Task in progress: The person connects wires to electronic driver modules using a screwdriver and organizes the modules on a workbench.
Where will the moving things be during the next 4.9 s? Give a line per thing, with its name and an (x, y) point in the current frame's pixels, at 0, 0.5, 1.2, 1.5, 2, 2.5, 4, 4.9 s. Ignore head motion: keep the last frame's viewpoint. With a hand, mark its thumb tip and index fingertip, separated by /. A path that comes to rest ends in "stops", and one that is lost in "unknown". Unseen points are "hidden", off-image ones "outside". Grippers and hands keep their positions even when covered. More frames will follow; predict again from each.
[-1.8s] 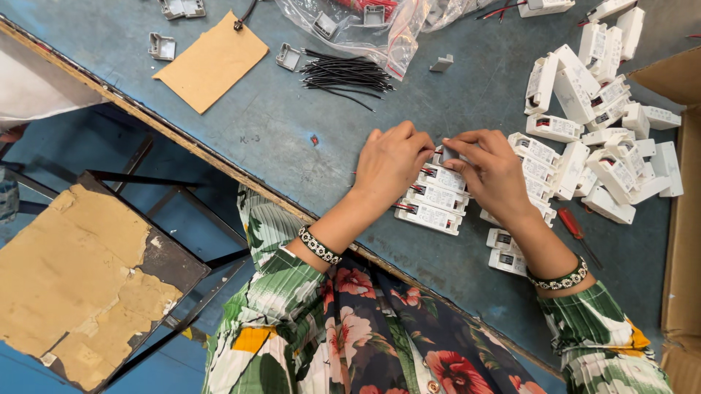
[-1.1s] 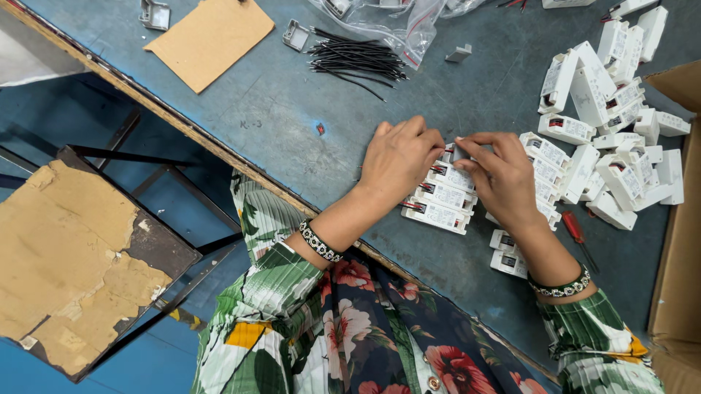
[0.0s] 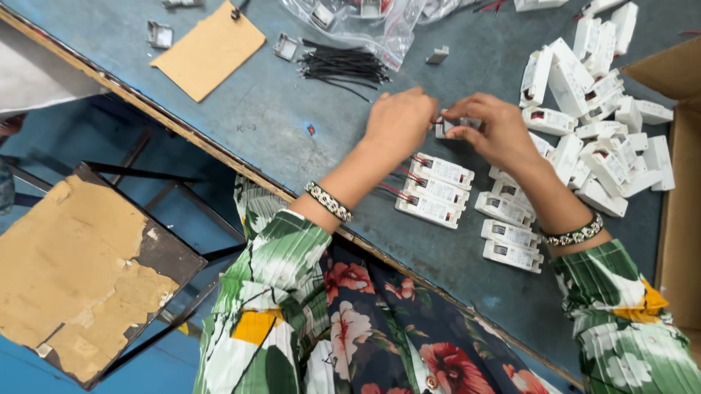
white driver module with wires: (462, 129) (465, 133) (460, 122) (472, 112) (563, 4) stops
gray plastic end cap: (445, 129) (444, 132) (451, 116) (454, 110) (551, 7) stops
gray plastic end cap: (438, 55) (438, 55) (438, 55) (438, 55) (438, 55) (438, 55) (452, 172) (437, 164)
left hand: (428, 122)/(430, 117) (430, 132)/(421, 121) (428, 132)/(420, 122) (433, 124)/(419, 111) (432, 119)/(420, 110) (432, 116)/(423, 109) (414, 166)/(413, 159) (425, 164)/(418, 160)
right hand: (446, 134)/(446, 112) (478, 41)/(469, 88) (444, 123)/(450, 104) (463, 121)/(455, 97) (536, 64)/(544, 44) (496, 171)/(495, 153) (457, 189)/(458, 165) (437, 176)/(435, 152)

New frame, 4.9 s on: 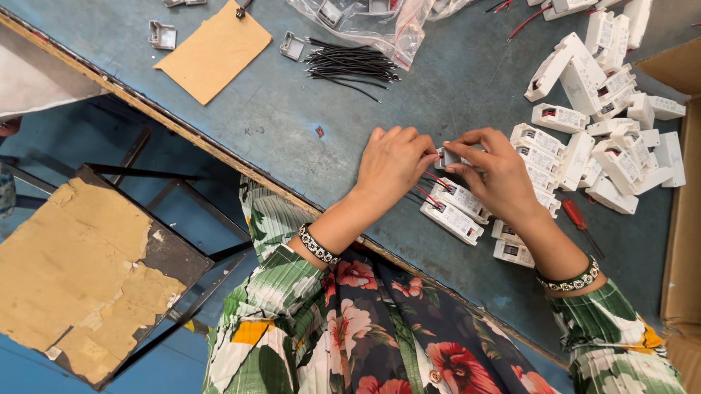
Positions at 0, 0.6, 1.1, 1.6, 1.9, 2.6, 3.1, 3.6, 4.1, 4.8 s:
white driver module with wires: (460, 161) (465, 159) (468, 152) (476, 150) (470, 150) (476, 129) (601, 7) (583, 27) stops
gray plastic end cap: (448, 158) (452, 157) (445, 157) (451, 156) (453, 153) (452, 130) (576, 8) (571, 17) (566, 26) (566, 26)
clear plastic bag of parts: (370, 15) (370, 15) (370, 15) (370, 15) (370, 15) (370, 15) (370, 15) (370, 15) (370, 15) outside
left hand: (437, 158)/(429, 154) (437, 160)/(430, 157) (439, 166)/(425, 162) (437, 165)/(425, 161) (433, 160)/(422, 157) (431, 134)/(420, 129) (520, 42)/outside (423, 205)/(438, 175) (347, 18)/(353, 7) outside
right hand: (449, 170)/(447, 146) (455, 169)/(456, 143) (462, 95)/(463, 132) (455, 95)/(462, 134) (530, 87)/(519, 135) (538, 230)/(539, 243) (547, 223)/(544, 233) (539, 222)/(541, 225) (527, 226)/(533, 226) (510, 230)/(514, 226)

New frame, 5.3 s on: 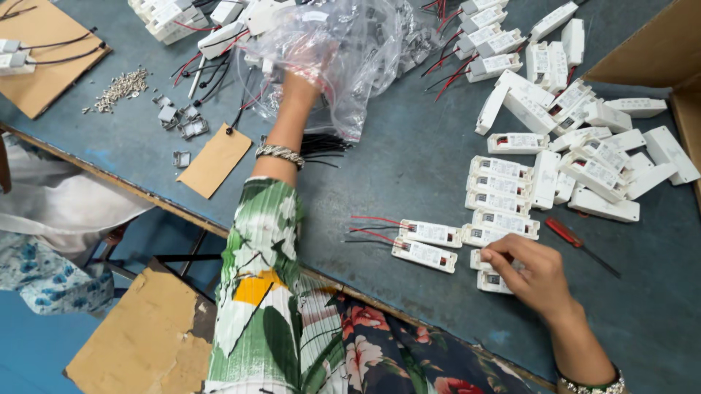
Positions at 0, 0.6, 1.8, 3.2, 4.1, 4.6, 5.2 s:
white driver module with wires: (430, 233) (430, 233) (430, 233) (428, 222) (436, 231) (545, 263) (447, 211)
gray plastic end cap: hidden hidden (429, 224) (444, 223) (431, 234) (531, 255) (433, 215)
clear plastic bag of parts: (329, 57) (326, 55) (316, 112) stops
left hand: (330, 54)/(331, 46) (369, 31)/(370, 24) (434, 243)/(436, 253) (400, 231)/(395, 226) (403, 234)/(396, 230) (504, 256)/(498, 252) (414, 222)/(403, 213)
right hand: (485, 256)/(487, 253) (479, 259)/(484, 258) (446, 247)/(441, 224) (441, 234)/(430, 212) (418, 239)/(412, 220) (519, 262)/(528, 239) (547, 141)/(513, 187)

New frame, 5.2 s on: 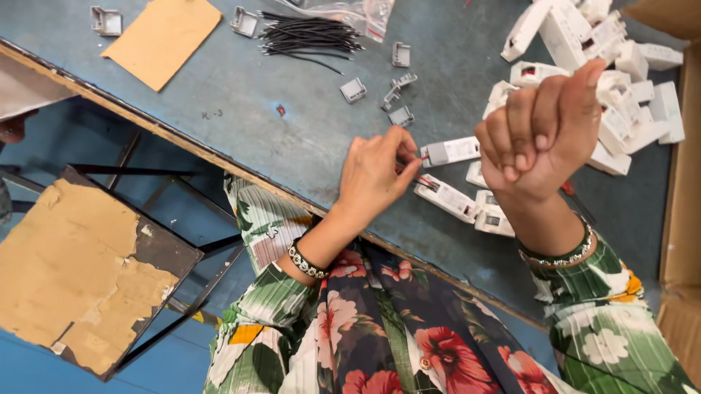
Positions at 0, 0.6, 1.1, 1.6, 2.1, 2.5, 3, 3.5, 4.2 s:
gray plastic end cap: (434, 154) (420, 160) (422, 166) stops
gray plastic end cap: (391, 97) (391, 97) (391, 97) (391, 97) (386, 117) (449, 169) (458, 233) (459, 224) (423, 195)
left hand: (420, 162)/(411, 151) (413, 165)/(400, 159) (405, 172)/(398, 160) (384, 84)/(380, 73) (383, 130)/(387, 110) (437, 176)/(440, 158) (448, 226)/(451, 224) (450, 223)/(463, 226) (404, 198)/(402, 193)
right hand: (630, 78)/(573, 134) (453, 117)/(455, 145) (515, 144)/(504, 180) (482, 185)/(468, 188) (471, 187)/(464, 185) (467, 198)/(486, 180) (452, 232)/(463, 212) (455, 232)/(470, 204) (425, 211)/(422, 185)

